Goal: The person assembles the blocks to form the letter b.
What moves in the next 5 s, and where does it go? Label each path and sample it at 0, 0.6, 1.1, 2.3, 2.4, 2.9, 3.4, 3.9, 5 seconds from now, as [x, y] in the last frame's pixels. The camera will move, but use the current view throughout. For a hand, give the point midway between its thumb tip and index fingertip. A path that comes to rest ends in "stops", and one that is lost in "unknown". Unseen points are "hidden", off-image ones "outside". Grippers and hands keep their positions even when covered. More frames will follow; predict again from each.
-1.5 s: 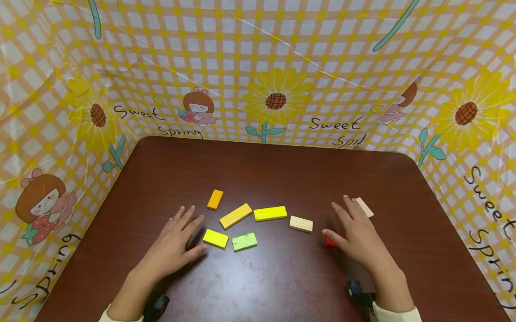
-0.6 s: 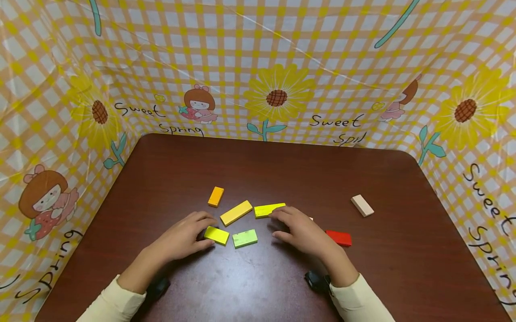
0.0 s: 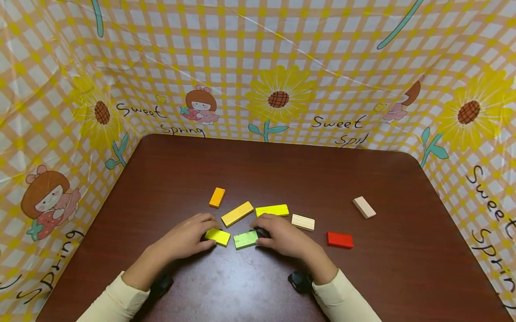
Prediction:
short yellow block: [218, 236] [218, 237] [218, 237] [233, 245] [235, 245] [243, 242] [244, 245] stops
light green block: [246, 239] [246, 239] [245, 240] [248, 232] [249, 231] [249, 225] stops
left hand: [234, 234] [234, 235] [235, 237] [249, 247] [251, 248] [258, 245] [258, 246] [257, 248] [254, 239]
right hand: [267, 234] [261, 237] [261, 239] [264, 227] [263, 226] [264, 220] [264, 219] [264, 216] [272, 205]

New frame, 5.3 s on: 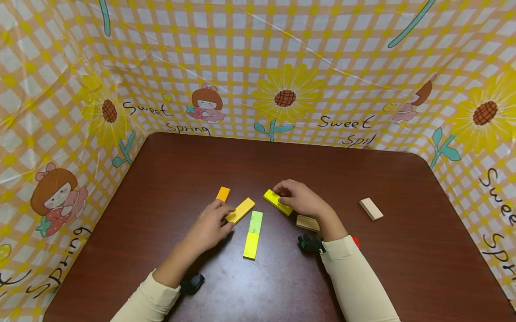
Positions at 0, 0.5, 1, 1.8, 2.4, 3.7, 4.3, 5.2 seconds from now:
long light orange block: [241, 210] [241, 210] [253, 198] [263, 193] [263, 194] [261, 197] stops
long yellow block: [278, 202] [276, 201] [279, 196] [281, 182] [275, 172] [262, 171] stops
left hand: [249, 217] [248, 217] [262, 205] [274, 198] [273, 199] [273, 206] [271, 206] [268, 240]
right hand: [290, 195] [291, 199] [293, 193] [295, 179] [291, 168] [279, 168] stops

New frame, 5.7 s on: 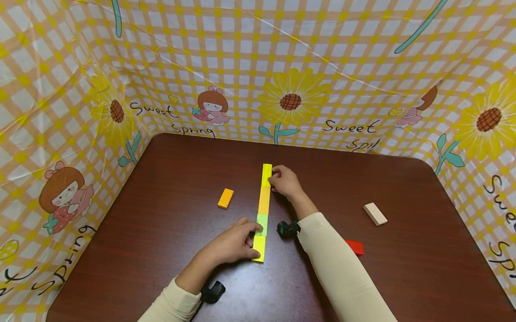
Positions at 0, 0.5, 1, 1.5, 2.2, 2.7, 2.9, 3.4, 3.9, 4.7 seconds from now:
striped natural wood block: [310, 223] [310, 223] [310, 223] [310, 223] [312, 226] [310, 221] [308, 219] [303, 214] [299, 213] [288, 211]
left hand: [274, 242] [276, 228] [274, 233] stops
right hand: [284, 174] [295, 172] [321, 197] [332, 218] [325, 226] [324, 222] [322, 219] [318, 214] [314, 211] [303, 210]

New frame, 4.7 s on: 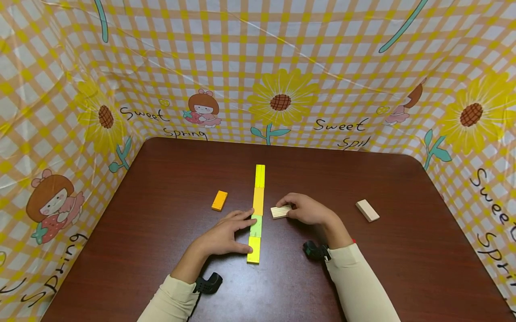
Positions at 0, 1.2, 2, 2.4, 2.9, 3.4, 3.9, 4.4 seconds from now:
pale natural wood block: [367, 210] [367, 210] [367, 210] [366, 210] [366, 210] [366, 209] [358, 209] [343, 209]
right hand: [296, 210] [289, 210] [336, 199] [358, 202] [376, 205] [377, 208] [369, 208] [355, 207]

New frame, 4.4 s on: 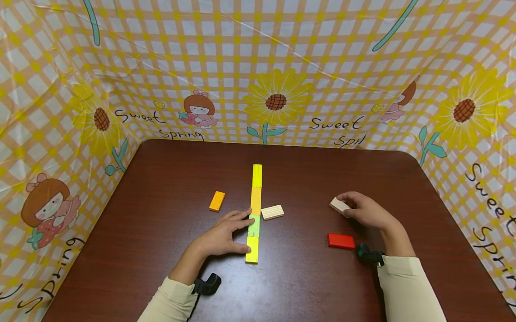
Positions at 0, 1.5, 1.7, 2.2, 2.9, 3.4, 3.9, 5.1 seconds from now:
pale natural wood block: [340, 207] [309, 213] [307, 214] [300, 216] stops
right hand: [352, 205] [323, 213] [320, 214] [313, 215] [310, 216] [308, 216] [308, 216] [321, 217]

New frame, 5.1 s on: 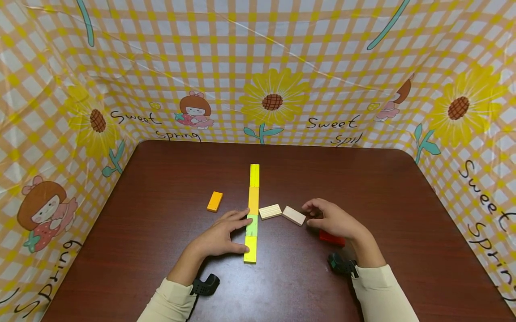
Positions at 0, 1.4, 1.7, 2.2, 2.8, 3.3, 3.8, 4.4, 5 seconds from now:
red block: [331, 238] [324, 238] [320, 239] [316, 241] [313, 242] [310, 242] [306, 240] [302, 239] [302, 238]
right hand: [318, 215] [334, 235] [330, 234] [327, 235] [327, 235] [324, 235] [322, 234] stops

